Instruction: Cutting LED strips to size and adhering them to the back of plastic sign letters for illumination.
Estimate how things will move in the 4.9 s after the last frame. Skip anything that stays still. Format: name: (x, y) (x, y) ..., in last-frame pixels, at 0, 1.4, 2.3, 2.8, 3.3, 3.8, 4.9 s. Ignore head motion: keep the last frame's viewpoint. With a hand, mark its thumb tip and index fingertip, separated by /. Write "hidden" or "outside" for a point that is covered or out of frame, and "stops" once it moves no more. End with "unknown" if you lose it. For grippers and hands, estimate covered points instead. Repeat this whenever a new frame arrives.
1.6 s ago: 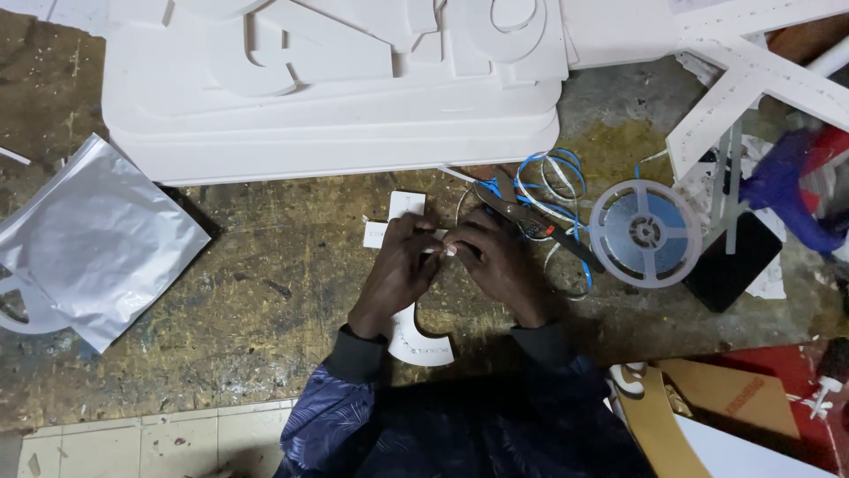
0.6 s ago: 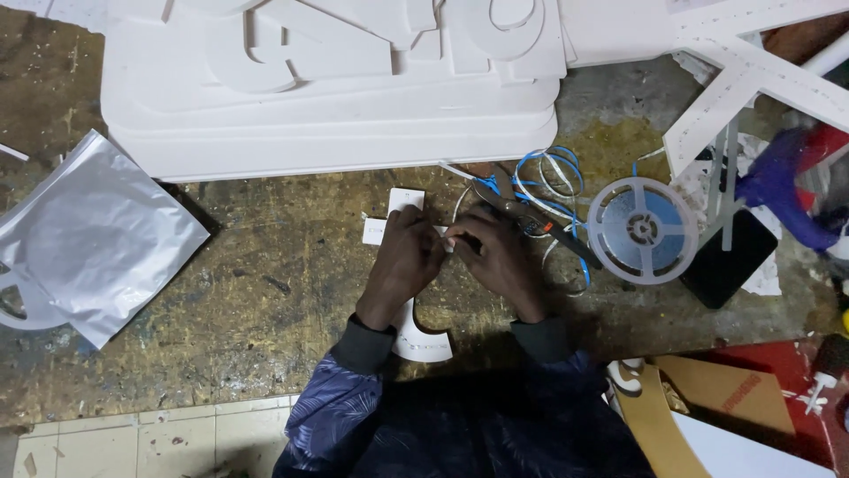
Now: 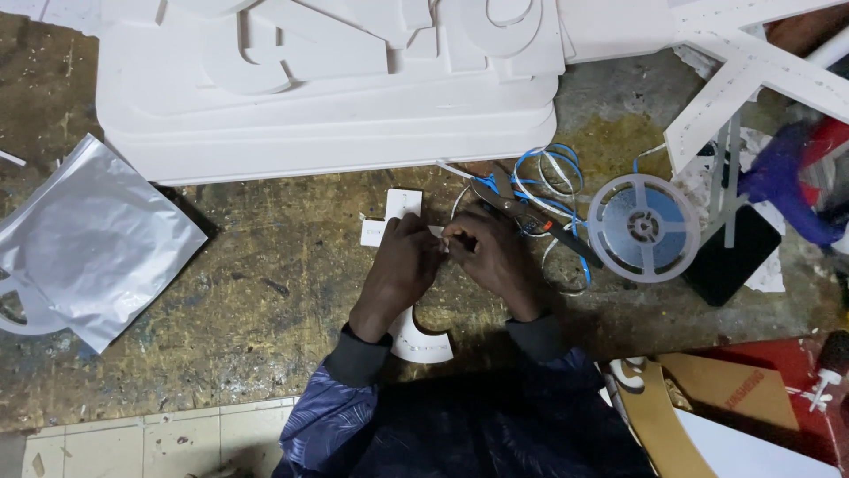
left hand: (444, 254)/(440, 257) (439, 253)/(438, 253) (439, 253)/(442, 241) (432, 271)/(444, 243) (439, 260)/(443, 242) (433, 252)/(441, 240) (440, 251)/(444, 246)
right hand: (448, 246)/(445, 238) (449, 244)/(443, 239) (449, 246)/(441, 245) (451, 247)/(440, 238) (468, 235)/(451, 220) (455, 239)/(449, 236) (449, 249)/(450, 249)

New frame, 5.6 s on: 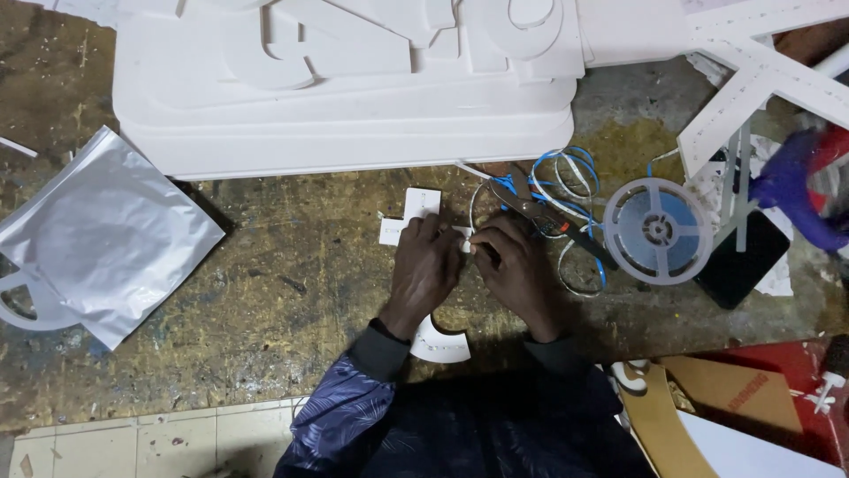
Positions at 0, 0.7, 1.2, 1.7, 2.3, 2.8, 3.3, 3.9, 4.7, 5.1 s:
white plastic letter t: (417, 275) (416, 276) (416, 276) (415, 275) (414, 275) (418, 276) (434, 278) (455, 217) (673, 156) (739, 96)
pliers with black and orange handles: (544, 215) (544, 215) (544, 215) (544, 215) (544, 215) (544, 215) (544, 215) (544, 215) (553, 234) (553, 226)
left hand: (460, 247)/(461, 244) (459, 257)/(459, 254) (451, 254)/(458, 252) (450, 267)/(457, 253) (450, 270)/(460, 252) (423, 260)/(445, 246) (459, 272)/(446, 226) (487, 210)/(459, 194) (555, 232)/(559, 219) (550, 230)/(558, 220)
right hand: (475, 249)/(470, 245) (470, 246)/(468, 238) (467, 240)/(464, 233) (471, 245)/(460, 232) (468, 246)/(464, 241) (465, 241)/(467, 236) (475, 243)/(477, 210) (478, 298)/(473, 270) (661, 234)/(687, 204) (645, 197)/(688, 175)

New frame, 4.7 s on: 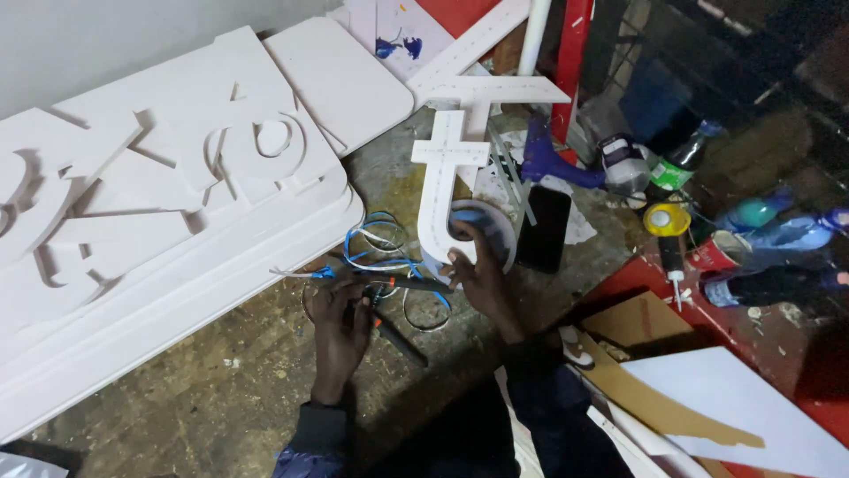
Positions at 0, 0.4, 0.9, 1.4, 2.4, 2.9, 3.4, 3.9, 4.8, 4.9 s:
white plastic letter t: (439, 186) (456, 118) stops
pliers with black and orange handles: (371, 297) (364, 292) (362, 293) (368, 283) (427, 247) (392, 200) (403, 185) (400, 195) stops
LED strip with blue backing: (374, 255) (374, 255) (374, 255) (364, 254) (328, 266) (316, 289) (331, 280) (311, 284) (337, 256) (339, 279)
left hand: (368, 297)/(366, 285) (363, 298)/(365, 286) (341, 300)/(341, 288) (294, 290)/(276, 262) (153, 324)/(144, 326) (207, 292)/(202, 293) (254, 298)/(259, 285) (302, 329)/(301, 314) (278, 229)/(259, 201) (285, 206)/(263, 163)
right hand: (454, 251)/(462, 218) (439, 225)/(460, 193) (361, 314)/(352, 305) (350, 310)/(354, 267) (402, 264)/(378, 233) (375, 212)/(344, 215) (391, 227)/(361, 208) (277, 328)/(255, 303) (334, 218)/(330, 214) (316, 237)/(313, 225)

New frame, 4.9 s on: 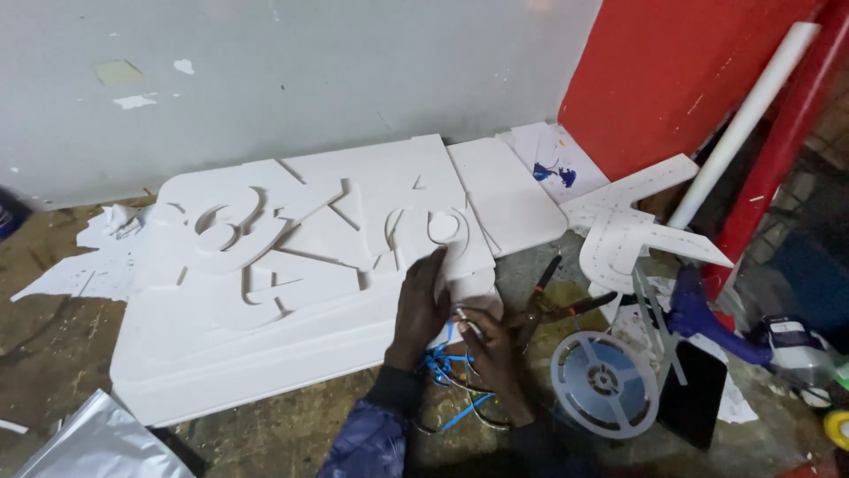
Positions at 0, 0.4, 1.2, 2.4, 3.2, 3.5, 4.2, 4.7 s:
white plastic letter a: (427, 230) (427, 239) (448, 433) (432, 434) (385, 452) (374, 466) outside (435, 450)
LED strip with blue backing: (454, 365) (446, 358) (458, 339) (450, 336) (451, 354) (449, 361) (480, 347) (479, 353)
left hand: (444, 288)/(442, 248) (444, 276)/(454, 249) (418, 399)/(412, 371) (385, 389)/(384, 368) (369, 418)/(340, 395) (371, 431)/(345, 385) (372, 448)/(330, 416) (448, 470)/(425, 411)
right hand: (460, 323)/(457, 310) (461, 319)/(458, 311) (494, 364)/(499, 347) (477, 352)/(486, 339) (460, 381)/(459, 366) (448, 434)/(444, 387) (472, 405)/(471, 394) (483, 419)/(478, 401)

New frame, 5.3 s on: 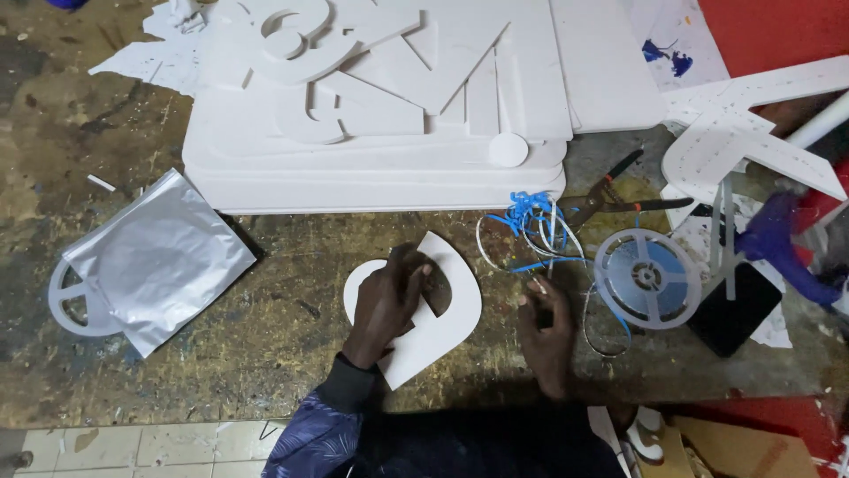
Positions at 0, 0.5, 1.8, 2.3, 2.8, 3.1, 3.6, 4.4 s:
white plastic letter a: (414, 308) (434, 300) (448, 273) (460, 272) (461, 282) (451, 287) (442, 285) (436, 287)
LED strip with blue backing: (535, 226) (530, 226) (535, 220) (549, 219) (542, 219) (534, 218) (533, 221) (511, 213)
left hand: (433, 272)/(418, 248) (423, 304)/(416, 269) (492, 305)/(497, 280) (455, 290)/(451, 260) (459, 300)/(456, 269) (457, 300)/(454, 276) (423, 247)/(428, 225) (414, 259)/(417, 229)
right hand: (523, 301)/(537, 279) (458, 294)/(471, 262) (503, 275)/(504, 252) (557, 272)/(561, 253) (518, 273)/(513, 265) (542, 259)/(537, 254) (557, 256)/(554, 253) (426, 241)/(424, 238)

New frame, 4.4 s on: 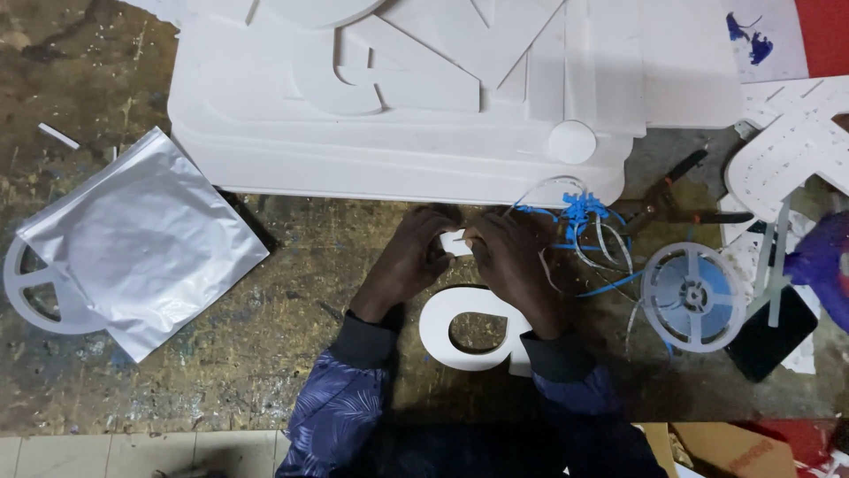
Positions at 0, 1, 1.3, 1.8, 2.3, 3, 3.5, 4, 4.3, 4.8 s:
LED strip with blue backing: (573, 223) (596, 242) (607, 246) (604, 242) (598, 235) (584, 229) (617, 246) (590, 240) (595, 238) (570, 268)
left hand: (454, 262)/(461, 230) (373, 192)/(380, 185) (391, 198)/(404, 198) (285, 188)/(321, 161) (467, 242)/(463, 202) (511, 267)/(513, 262) (554, 287)/(558, 288) (510, 249)/(501, 246) (499, 230)/(494, 218) (395, 215)/(382, 180)
right hand: (468, 242)/(466, 238) (648, 291)/(651, 288) (638, 302)/(639, 303) (621, 274)/(619, 271) (577, 252)/(585, 227) (519, 268)/(523, 237) (560, 289)/(569, 250) (582, 280)/(585, 254) (571, 291)/(566, 283) (700, 305)/(710, 280)

